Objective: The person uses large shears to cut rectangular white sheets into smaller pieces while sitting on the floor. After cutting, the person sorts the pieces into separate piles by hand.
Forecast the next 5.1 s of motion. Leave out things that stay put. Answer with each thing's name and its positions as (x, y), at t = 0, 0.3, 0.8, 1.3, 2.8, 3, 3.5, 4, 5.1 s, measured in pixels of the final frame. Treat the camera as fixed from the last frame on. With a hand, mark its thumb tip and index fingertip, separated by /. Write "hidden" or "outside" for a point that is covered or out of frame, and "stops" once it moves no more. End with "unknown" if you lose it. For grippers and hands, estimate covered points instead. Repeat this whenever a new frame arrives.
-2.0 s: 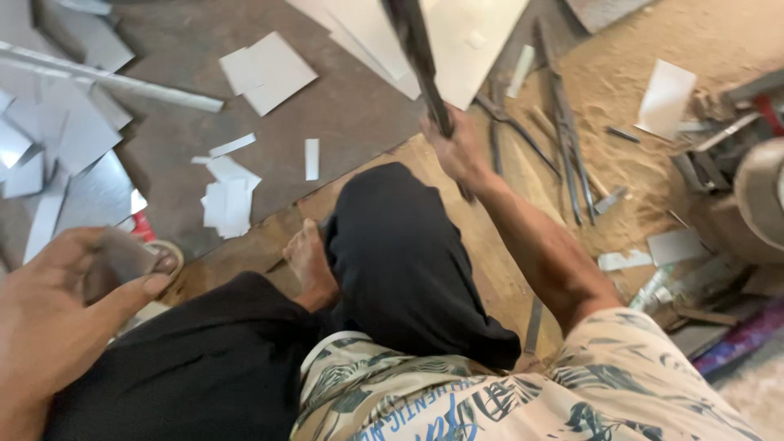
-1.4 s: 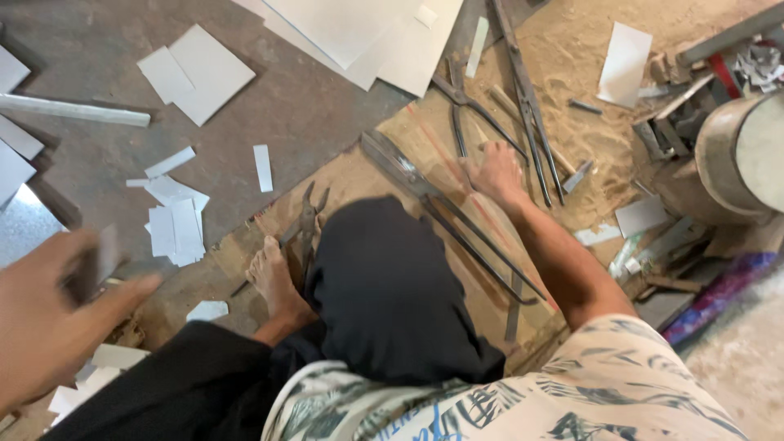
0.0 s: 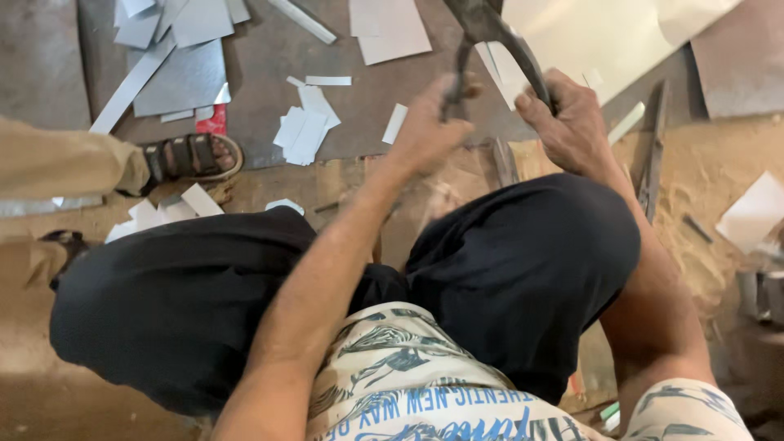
dark metal shears: (480, 22) (439, 85) (425, 95) (395, 113) (388, 102) (392, 113) (347, 86) (351, 97) (365, 116)
small rectangular metal template piece: hidden hidden (275, 7) (307, 118) (329, 96) (303, 91) (307, 83) (313, 93) (311, 141)
medium rectangular white sheet: (366, 16) (366, 16) (366, 16) (366, 16) hidden hidden hidden hidden outside
left hand: (464, 124)/(469, 84) (445, 129)/(440, 119) outside/(290, 5) (301, 116)/(302, 108) (327, 95)/(328, 95) (305, 88)/(306, 91) (308, 80)/(306, 83) (311, 92)/(307, 95) (309, 136)/(310, 132)
right hand: (519, 102)/(531, 111) (478, 147)/(479, 135) (467, 117)/(468, 114) (458, 165)/(444, 148) (426, 154)/(431, 116) (435, 160)/(444, 139) (398, 143)/(381, 134) (395, 151)/(391, 141) (378, 37)/outside

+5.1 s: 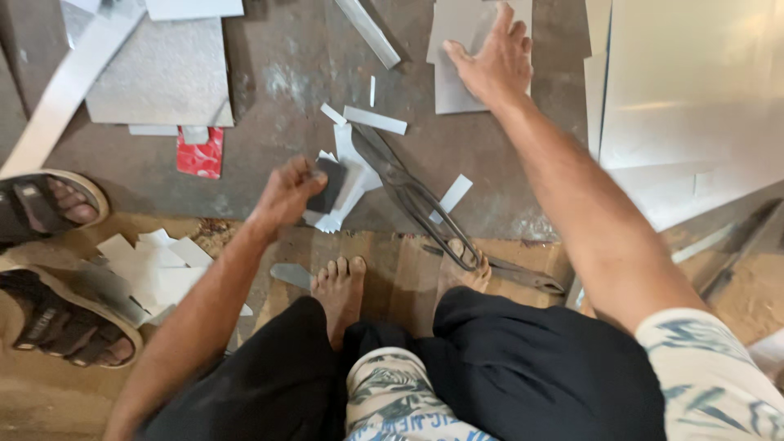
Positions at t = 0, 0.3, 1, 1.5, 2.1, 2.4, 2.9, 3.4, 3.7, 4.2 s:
dark metal shears: (404, 186) (404, 186) (404, 186) (407, 163) (395, 156) (387, 149) (395, 154) (395, 150) (394, 149) (387, 152)
small rectangular metal template piece: (326, 185) (311, 187) (368, 137) (301, 92) (327, 101) (324, 99) (332, 100) (345, 116) (318, 92) (328, 109)
medium rectangular white sheet: (456, 31) (450, 36) (376, 134) (303, 89) (330, 97) (325, 92) (333, 94) (347, 111) (318, 94) (328, 109)
left hand: (325, 180)/(326, 170) (300, 177)/(296, 176) (354, 136)/(358, 117) (291, 87)/(290, 72) (322, 100)/(320, 80) (324, 95)/(322, 74) (334, 94)/(331, 84) (345, 111)/(341, 95) (308, 89)/(291, 66) (320, 114)/(313, 113)
right hand: (446, 49)/outside (438, 42)/outside (414, 163)/(429, 157) (451, 242)/(441, 211) (434, 228)/(424, 197) (415, 211)/(421, 214) (414, 207)/(413, 188) (410, 197)/(429, 206) (424, 217)/(415, 194) (415, 229)/(408, 190)

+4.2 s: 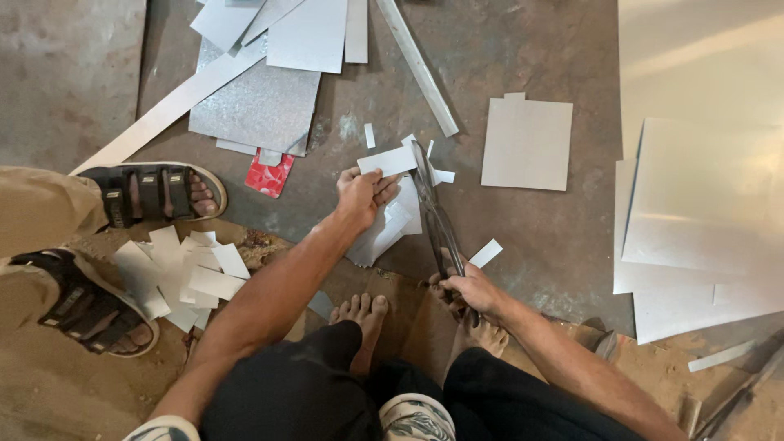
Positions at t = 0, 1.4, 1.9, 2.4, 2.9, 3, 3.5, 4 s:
dark metal shears: (431, 208) (482, 228) (482, 228) (482, 228) (482, 228) (482, 228) (473, 225) (463, 222)
small rectangular metal template piece: (387, 163) (368, 216) (381, 172) (446, 232) (428, 236) (426, 234) (454, 235) (381, 161)
large square white sheet: (527, 145) (527, 143) (535, 147) (499, 196) (453, 211) (450, 209) (467, 203) (382, 120)
left hand: (380, 166)/(373, 164) (366, 202)/(360, 201) (355, 161)/(355, 146) (413, 226)/(409, 213) (408, 229)/(404, 219) (408, 231)/(403, 223) (430, 234)/(432, 223) (374, 166)/(369, 154)
right hand: (445, 283)/(442, 246) (504, 186)/(570, 147) (554, 191)/(552, 187) (525, 256)/(523, 247) (437, 261)/(442, 235) (436, 257)/(440, 232) (457, 259)/(471, 235) (499, 279)/(508, 277)

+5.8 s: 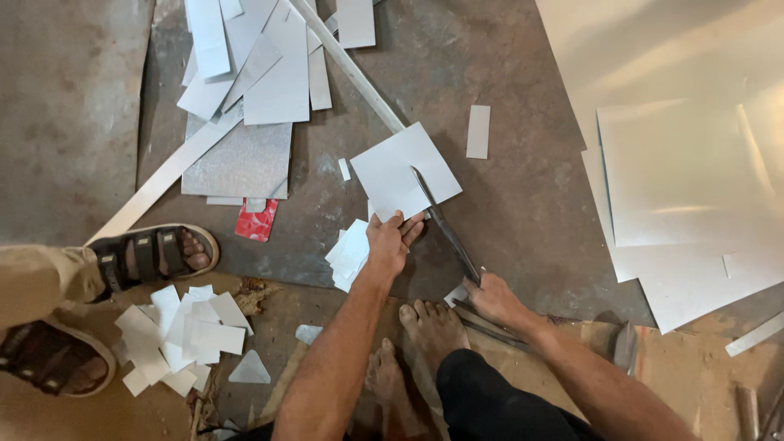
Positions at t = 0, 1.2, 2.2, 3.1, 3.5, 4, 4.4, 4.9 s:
dark metal shears: (443, 227) (468, 255) (462, 246) (472, 255) (469, 250) (451, 273) stops
small rectangular metal template piece: (402, 206) (366, 187) (408, 203) (421, 222) (414, 223) (357, 255) (350, 252) (411, 251)
large square white sheet: (405, 173) (392, 162) (438, 183) (455, 194) (455, 194) (455, 197) (461, 210) (439, 239)
left hand: (400, 211)/(397, 203) (365, 182)/(365, 180) (409, 195)/(410, 191) (421, 214)/(424, 211) (414, 216)/(418, 213) (355, 253)/(350, 243) (347, 247)/(347, 245) (399, 251)/(402, 240)
right hand: (460, 280)/(467, 288) (494, 314)/(493, 322) (480, 301)/(484, 302) (472, 299)/(477, 316) (470, 292)/(479, 289) (451, 230)/(480, 180) (484, 221)/(482, 208) (470, 250)/(464, 237)

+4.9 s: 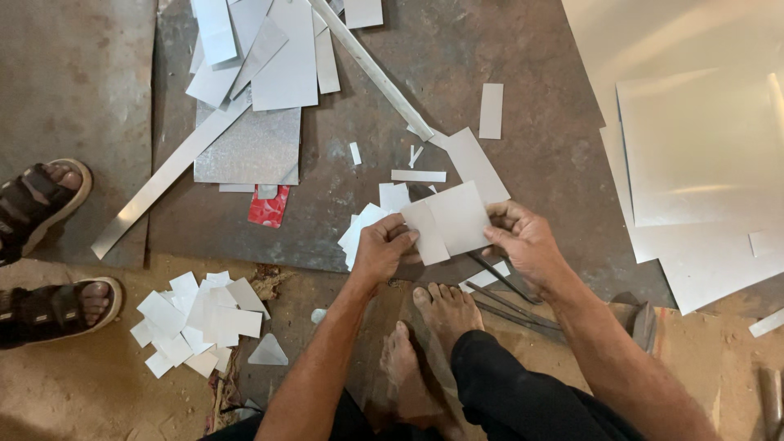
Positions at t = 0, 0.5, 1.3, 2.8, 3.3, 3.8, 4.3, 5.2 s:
dark metal shears: (478, 260) (464, 241) (454, 227) (435, 240) (438, 221) (422, 209) (458, 204) (465, 225)
small rectangular metal template piece: (425, 233) (409, 224) (376, 202) (357, 164) (353, 166) (337, 169) (350, 160) (409, 181)
large square white sheet: (453, 220) (434, 212) (394, 185) (376, 148) (367, 149) (350, 149) (362, 144) (426, 167)
left hand: (414, 233)/(416, 222) (399, 221)/(396, 208) (368, 206)/(368, 195) (356, 158)/(351, 143) (351, 165)/(348, 151) (335, 169)/(333, 155) (349, 164)/(343, 149) (404, 179)/(404, 170)
right hand: (486, 230)/(479, 217) (457, 264)/(445, 244) (494, 270)/(508, 241) (497, 290)/(500, 276) (474, 282)/(498, 266) (460, 263)/(468, 253) (518, 245)/(507, 237) (498, 281)/(497, 269)

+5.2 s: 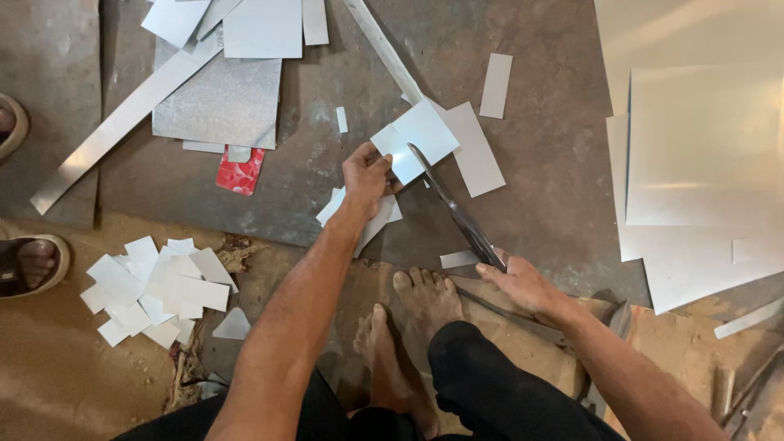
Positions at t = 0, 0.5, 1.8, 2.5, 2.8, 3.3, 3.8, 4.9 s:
small rectangular metal template piece: (398, 154) (398, 157) (347, 200) (403, 169) (380, 155) (379, 133) (404, 152) (418, 176)
large square white sheet: (416, 141) (416, 145) (463, 148) (417, 165) (389, 150) (384, 129) (411, 148) (426, 173)
left hand: (392, 152)/(393, 142) (396, 155)/(396, 147) (348, 199)/(347, 194) (398, 176)/(401, 158) (374, 161)/(376, 144) (377, 137)/(372, 115) (402, 156)/(398, 133) (415, 177)/(415, 164)
right hand: (481, 268)/(480, 254) (479, 267)/(479, 257) (474, 156)/(476, 158) (459, 262)/(476, 225) (463, 261)/(481, 231) (485, 284)/(476, 275) (485, 286)/(479, 249) (469, 258)/(467, 254)

